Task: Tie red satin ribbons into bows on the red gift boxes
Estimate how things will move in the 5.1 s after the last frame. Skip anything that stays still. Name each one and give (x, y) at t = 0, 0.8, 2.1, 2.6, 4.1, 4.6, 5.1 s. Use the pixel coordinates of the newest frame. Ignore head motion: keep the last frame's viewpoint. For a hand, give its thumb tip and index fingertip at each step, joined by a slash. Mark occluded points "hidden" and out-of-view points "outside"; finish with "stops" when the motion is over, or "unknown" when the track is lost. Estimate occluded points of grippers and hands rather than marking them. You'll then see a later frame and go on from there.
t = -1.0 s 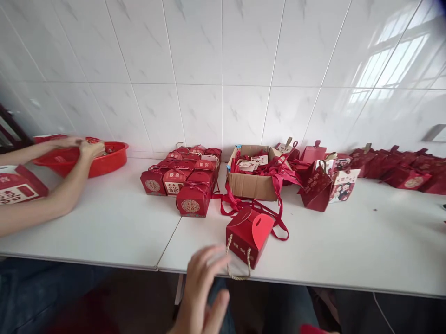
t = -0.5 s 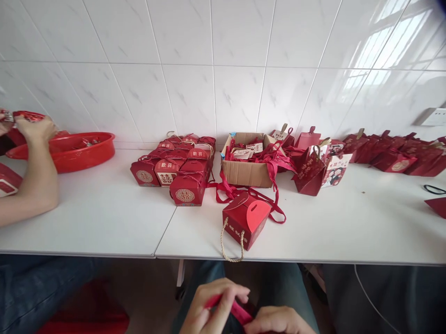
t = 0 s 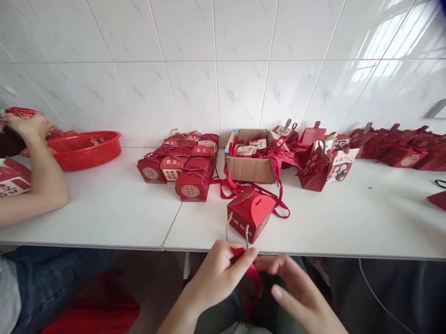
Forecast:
red gift box with gold rope handle: (250, 213) (250, 213) (256, 216) (252, 214) (253, 227) (252, 225) (253, 222)
red satin ribbon: (251, 270) (288, 258) (267, 231) (275, 220) (266, 213) (266, 211) (249, 204)
left hand: (254, 248)/(241, 273) (239, 207)/(240, 208) (251, 195)/(255, 195) (244, 197)/(245, 187) (234, 202)/(235, 197) (239, 192)/(238, 194) (196, 212)/(194, 212)
right hand: (274, 289)/(265, 275) (283, 232)/(288, 251) (274, 209)/(276, 204) (304, 180)/(301, 185) (245, 205)/(244, 213) (244, 202)/(241, 207) (304, 252)/(296, 254)

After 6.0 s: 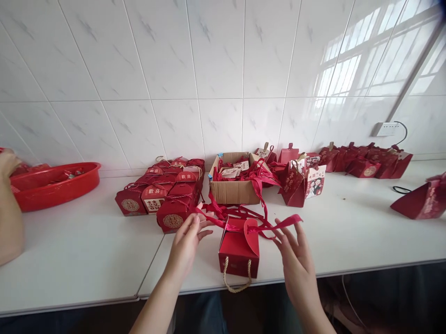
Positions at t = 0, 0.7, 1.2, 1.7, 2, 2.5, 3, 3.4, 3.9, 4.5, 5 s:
red satin ribbon: (244, 228) (249, 227) (248, 229) (256, 223) (256, 224) (256, 224) (254, 224) (255, 224) (252, 224) stops
left hand: (202, 215)/(207, 209) (194, 204)/(196, 201) (208, 184)/(210, 187) (223, 154)/(230, 165) (225, 155)/(218, 166) (218, 162)/(217, 174) (223, 168)/(220, 162) (220, 168)/(217, 152) (217, 164)/(217, 153) (220, 167)/(218, 146) (223, 167)/(218, 146)
right hand: (286, 234)/(293, 219) (289, 203)/(287, 203) (275, 184)/(280, 197) (267, 163)/(273, 178) (265, 164)/(265, 176) (268, 164)/(264, 175) (264, 166)/(264, 171) (269, 159)/(267, 166) (270, 153)/(267, 160) stops

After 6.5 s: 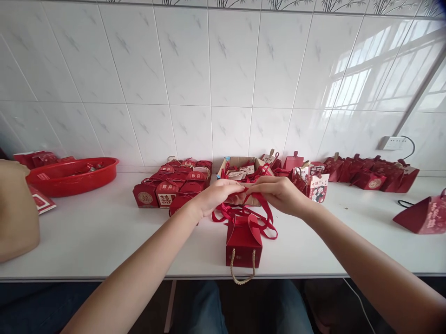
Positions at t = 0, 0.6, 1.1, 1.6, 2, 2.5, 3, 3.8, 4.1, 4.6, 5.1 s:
red satin ribbon: (249, 199) (249, 191) (245, 220) (244, 227) (244, 226) (244, 228) (244, 229) (256, 226) (254, 222) (249, 220) (240, 221)
left hand: (248, 187)/(249, 194) (244, 198)/(245, 196) (187, 226)/(198, 215) (185, 245)/(188, 243) (235, 224)/(236, 219) (239, 228)/(232, 217) unknown
right hand: (257, 191)/(242, 195) (264, 189)/(256, 185) (297, 224)/(294, 231) (300, 238)/(297, 237) (261, 221)/(258, 223) (258, 221)/(262, 234) (257, 225)/(268, 237) (269, 224)/(262, 224) (259, 220)/(250, 216) (248, 220)/(249, 228) (247, 220)/(246, 229)

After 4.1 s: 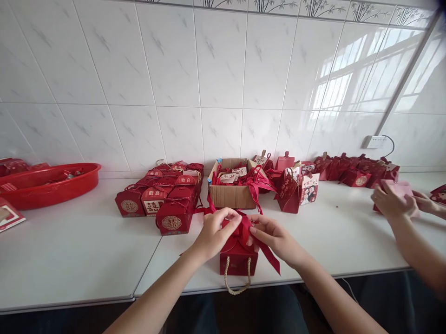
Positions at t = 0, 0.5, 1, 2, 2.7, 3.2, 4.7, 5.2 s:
red satin ribbon: (246, 229) (241, 228) (231, 229) (230, 228) (234, 233) (236, 225) (236, 232) (234, 235)
left hand: (235, 219)/(238, 219) (239, 217)/(239, 220) (225, 229)/(217, 241) (227, 224)/(224, 219) (238, 221)/(244, 220) (234, 225)/(232, 218) (234, 235)/(231, 237) (235, 235)/(229, 239)
right hand: (250, 228)/(242, 223) (240, 227)/(241, 236) (238, 228)/(238, 237) (238, 229)/(234, 232) (236, 237)/(234, 245) (236, 230)/(240, 244) (243, 235)/(239, 234) (244, 237)/(236, 230)

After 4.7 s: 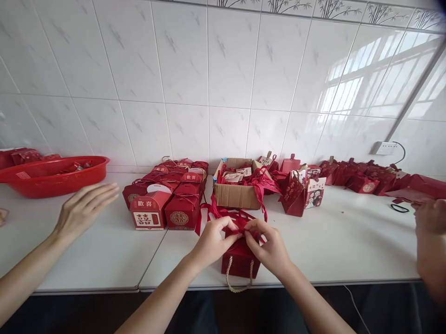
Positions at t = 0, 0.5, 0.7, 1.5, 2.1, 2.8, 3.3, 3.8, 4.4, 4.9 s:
red gift box with gold rope handle: (241, 251) (240, 254) (240, 255) (240, 254) (241, 256) (236, 260) stops
red satin ribbon: (242, 231) (240, 233) (241, 233) (241, 230) (241, 232) (244, 243) (244, 241) (246, 240) (248, 242) (245, 248)
left hand: (240, 234)/(237, 236) (241, 234)/(235, 237) (242, 233)/(235, 236) (239, 230)/(240, 231) (240, 230)/(241, 226) (237, 236)/(236, 238) (237, 238)/(237, 240) (236, 238)/(236, 239) (237, 240)/(238, 239) (234, 242)/(238, 240)
right hand: (248, 234)/(245, 233) (250, 236)/(242, 228) (249, 237)/(243, 229) (245, 234)/(243, 236) (244, 233)/(241, 241) (251, 240)/(243, 232) (261, 238)/(245, 229) (255, 225)/(250, 232) (261, 237)/(257, 234) (245, 237)/(238, 240)

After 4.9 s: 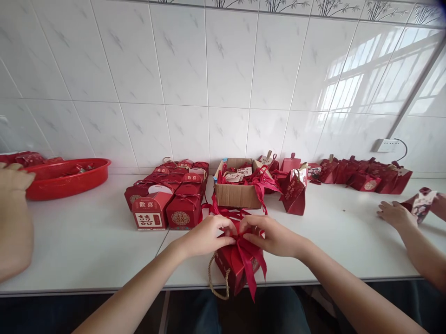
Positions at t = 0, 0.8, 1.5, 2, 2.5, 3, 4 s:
left hand: (235, 240)/(239, 238) (234, 232)/(235, 233) (233, 225)/(235, 226) (231, 240)/(228, 239) (232, 242)/(228, 241) (232, 247)/(227, 242) (239, 236)/(228, 237)
right hand: (246, 235)/(238, 238) (253, 241)/(231, 249) (252, 242)/(231, 250) (250, 243)/(231, 251) (251, 242)/(231, 251) (250, 241)/(231, 251) (248, 232)/(246, 230)

